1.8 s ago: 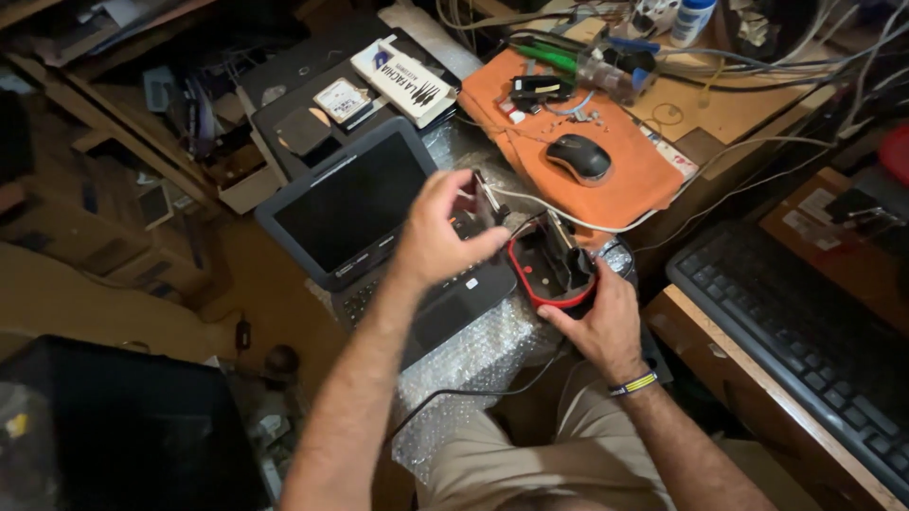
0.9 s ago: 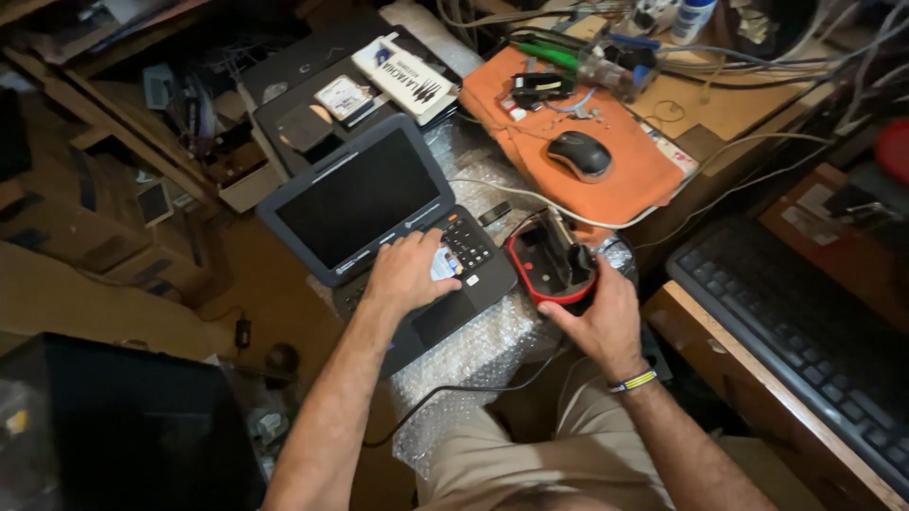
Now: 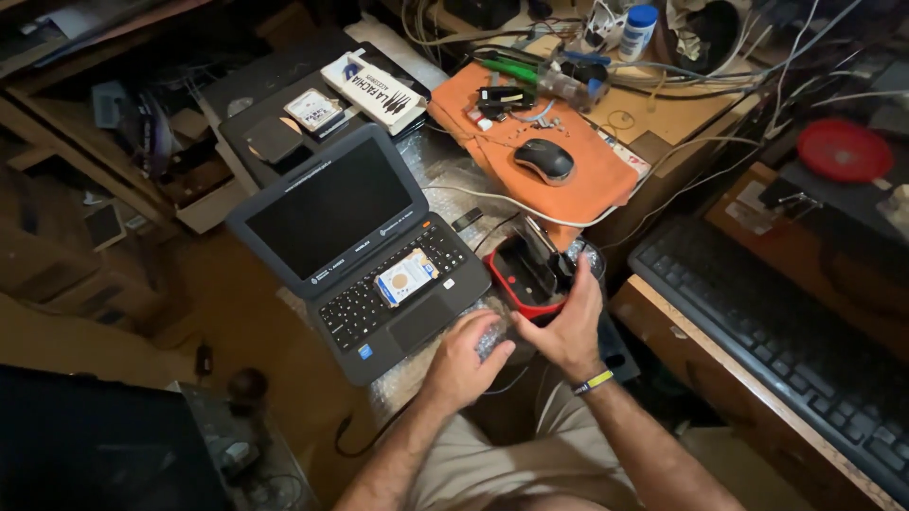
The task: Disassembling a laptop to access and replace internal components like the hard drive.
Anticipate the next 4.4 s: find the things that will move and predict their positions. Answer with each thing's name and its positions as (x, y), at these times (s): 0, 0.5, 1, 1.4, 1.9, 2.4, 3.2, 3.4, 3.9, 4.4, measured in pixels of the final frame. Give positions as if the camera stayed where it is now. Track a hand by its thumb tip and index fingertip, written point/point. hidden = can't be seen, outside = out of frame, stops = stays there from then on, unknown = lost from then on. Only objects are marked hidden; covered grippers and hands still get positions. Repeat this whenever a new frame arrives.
red and black hard drive dock: (530, 273) (551, 305) (583, 297) (639, 227) (665, 129) (649, 111) (648, 105) (651, 100) (622, 104) (627, 93)
left hand: (512, 345)/(499, 317) (507, 372)/(502, 344) (487, 419)/(495, 391) (527, 423)/(518, 371) (546, 410)/(538, 372) (520, 420)/(518, 386) (508, 437)/(510, 399) (505, 439)/(508, 401) (506, 439)/(508, 402) (491, 449)/(494, 407)
right hand: (512, 318)/(588, 252) (541, 359)/(611, 284) (584, 358)/(657, 261) (643, 291)/(724, 187) (664, 175)/(758, 85) (632, 148)/(719, 71) (622, 147)/(722, 80) (616, 143)/(725, 85) (593, 140)/(678, 86) (607, 142)/(678, 86)

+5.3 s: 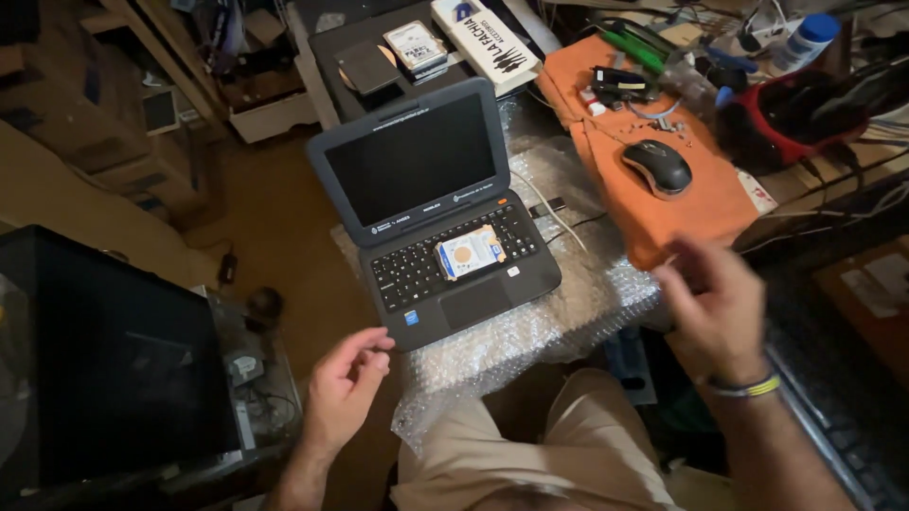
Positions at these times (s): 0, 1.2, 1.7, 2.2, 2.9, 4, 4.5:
2.5-inch hard drive with blue and white label: (470, 253) (470, 253) (468, 259) (594, 302) (636, 299) stops
small dark grey laptop: (433, 220) (433, 220) (433, 219) (439, 220) (441, 220) (464, 263) (463, 265)
left hand: (380, 360)/(385, 332) (384, 185)/(369, 157) (382, 147)/(372, 115) (388, 129)/(382, 114) (396, 118)/(398, 113) (466, 295)/(472, 281) (478, 331)/(481, 321)
right hand: (660, 269)/(673, 238) (502, 291)/(496, 252) (480, 285)/(464, 230) (580, 321)/(612, 287) (534, 309)/(557, 261) (536, 309)/(562, 264) (535, 309)/(575, 248)

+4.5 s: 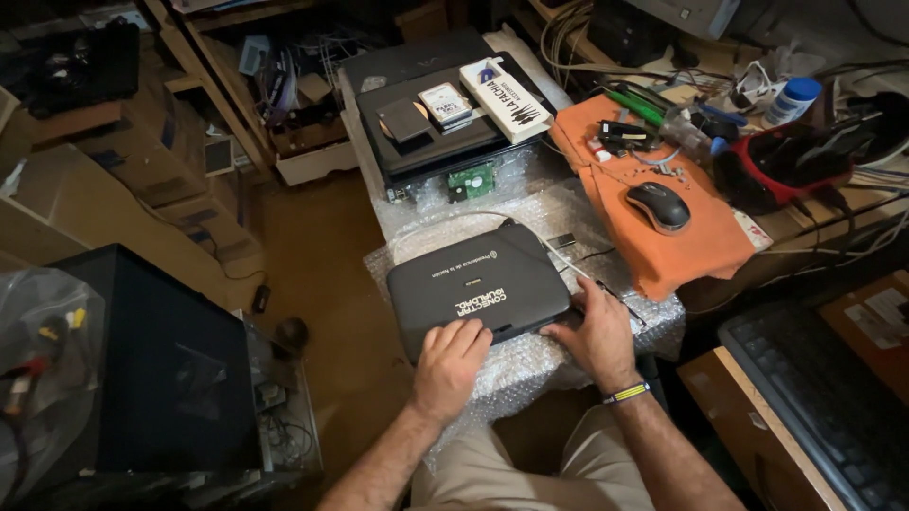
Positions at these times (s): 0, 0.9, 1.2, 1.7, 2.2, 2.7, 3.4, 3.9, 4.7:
small dark grey laptop: (477, 288) (477, 294) (476, 282) (476, 251) (473, 216) (457, 205) (449, 187) (452, 177) (438, 171)
light grey laptop bottom cover with copper lining: hidden hidden hidden hidden hidden (457, 208) (449, 189) (452, 180) (438, 172)
thin black power cable: (591, 255) (591, 255) (591, 255) (539, 290) (546, 247) (548, 233) (524, 235) (538, 233) (565, 259)
left hand: (487, 340)/(490, 332) (409, 367)/(425, 322) (420, 348)/(421, 307) (413, 297)/(404, 260) (402, 241)/(398, 219) (377, 197)/(376, 191) (358, 179)/(366, 186) (358, 162)/(367, 174) (339, 153)/(353, 167)
right hand: (543, 330)/(579, 274) (549, 329)/(557, 276) (550, 308)/(564, 260) (544, 327)/(548, 313) (559, 287)/(560, 274) (562, 250)/(562, 239) (512, 258)/(530, 229) (519, 237)/(531, 223) (490, 277)/(498, 261)

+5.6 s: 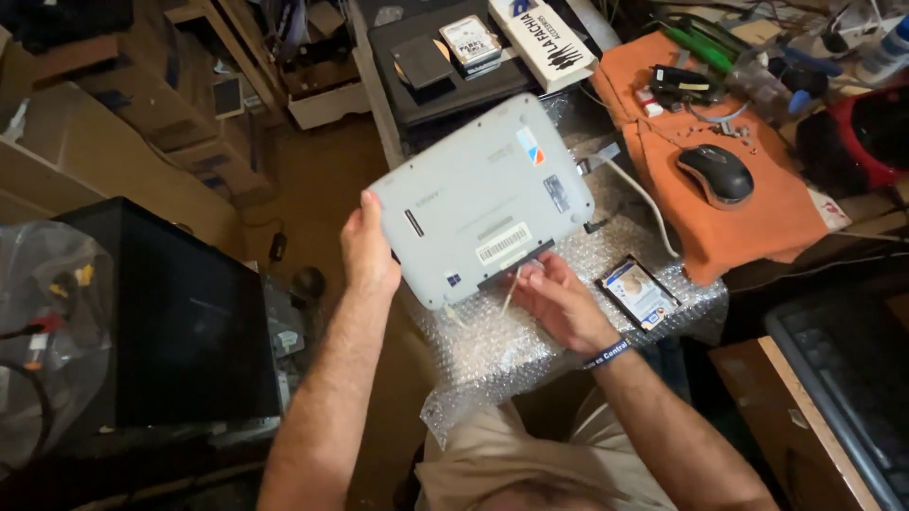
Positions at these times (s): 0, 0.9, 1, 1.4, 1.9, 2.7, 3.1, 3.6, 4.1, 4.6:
small dark grey laptop: (480, 199) (484, 250) stops
light grey laptop bottom cover with copper lining: (480, 199) (483, 250) (481, 252) (478, 251) (476, 250) (476, 245) (459, 286) (488, 415) (243, 356) (282, 183)
left hand: (371, 188)/(386, 199) (407, 257)/(397, 265) (410, 270)/(385, 254) (413, 276)/(386, 247) (407, 253)/(393, 240) (400, 212)/(400, 206) (346, 254)/(355, 249) (402, 405)/(433, 359) (195, 425)/(182, 382) (190, 235)/(202, 192)
right hand: (530, 280)/(531, 257) (539, 291)/(545, 282) (537, 298)/(542, 284) (481, 330)/(469, 296) (476, 329)/(462, 304) (475, 328)/(461, 299) (494, 335)/(478, 321) (593, 415)/(568, 376) (630, 331)/(653, 289) (619, 334)/(660, 286)

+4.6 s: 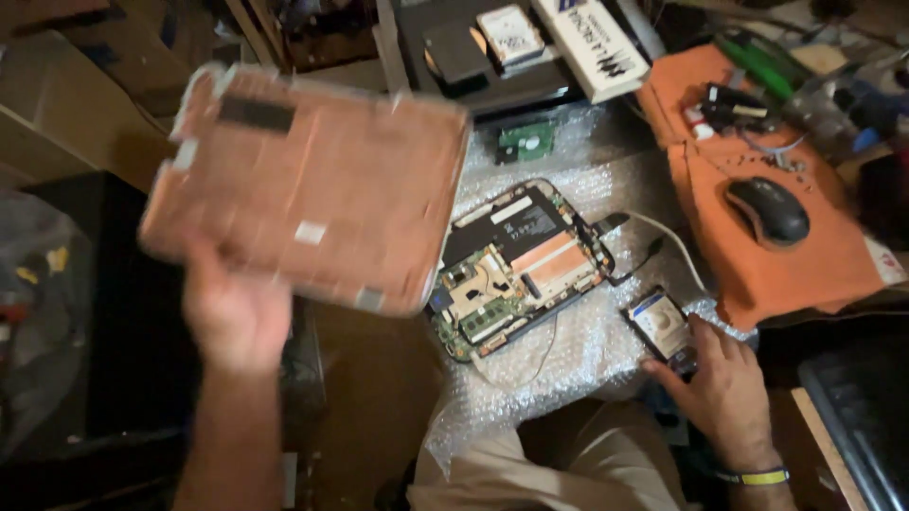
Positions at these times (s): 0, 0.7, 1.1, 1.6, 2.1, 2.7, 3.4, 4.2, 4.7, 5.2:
2.5-inch hard drive with blue and white label: (663, 329) (658, 329) (659, 330) (662, 329) (667, 331) (620, 402) (621, 439) (624, 347) (640, 342) (631, 320)
light grey laptop bottom cover with copper lining: (310, 187) (482, 15) (518, 20) (523, 34) (534, 64) stops
left hand: (196, 239)/(211, 185) (398, 15)/(415, 36) (471, 28)/(474, 43) (489, 73)/(499, 88) (505, 196)/(512, 200) (639, 465)/(618, 346) (637, 500)/(629, 396) (541, 303)/(538, 275) (538, 307)/(522, 278) (531, 298)/(531, 281)
right hand: (646, 368)/(694, 320) (644, 368)/(690, 320) (642, 367)/(691, 322) (645, 365)/(696, 320) (650, 352)/(700, 313) (636, 445)/(640, 373) (633, 490)/(650, 409) (626, 381)/(646, 318) (702, 339)/(649, 337) (662, 325)/(642, 323)

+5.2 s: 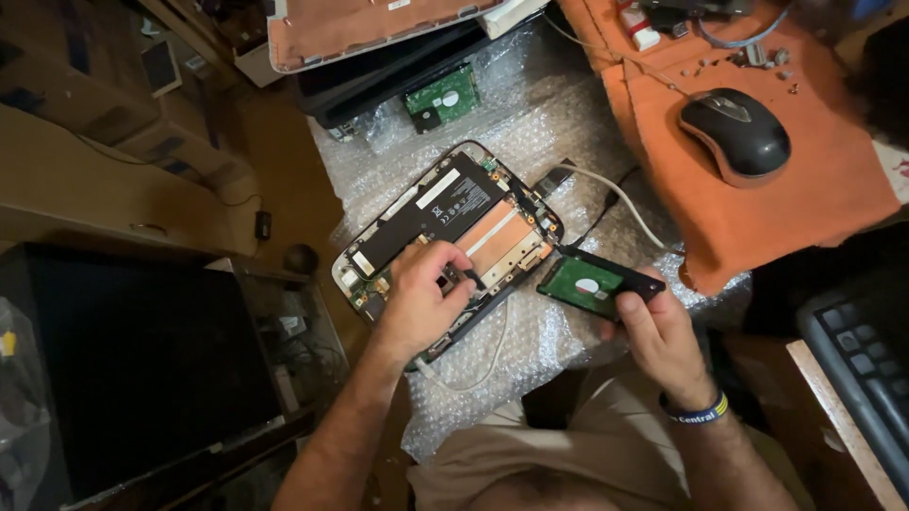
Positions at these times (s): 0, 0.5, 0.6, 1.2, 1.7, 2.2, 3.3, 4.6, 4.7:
2.5-inch hard drive with blue and white label: (598, 285) (517, 255) (511, 257) (498, 255) stops
left hand: (475, 288)/(469, 270) (461, 291)/(460, 275) (462, 291)/(460, 275) (459, 285)/(444, 253) (461, 284)/(445, 255) (464, 283)/(448, 258) (463, 283)/(468, 234) stops
right hand: (626, 294)/(606, 292) (541, 251)/(542, 232) (533, 251)/(536, 230) (516, 244)/(519, 230) (516, 245)/(522, 229) (513, 240)/(518, 227) (501, 231)/(507, 227) (496, 226)/(502, 226) (496, 226)/(500, 226)

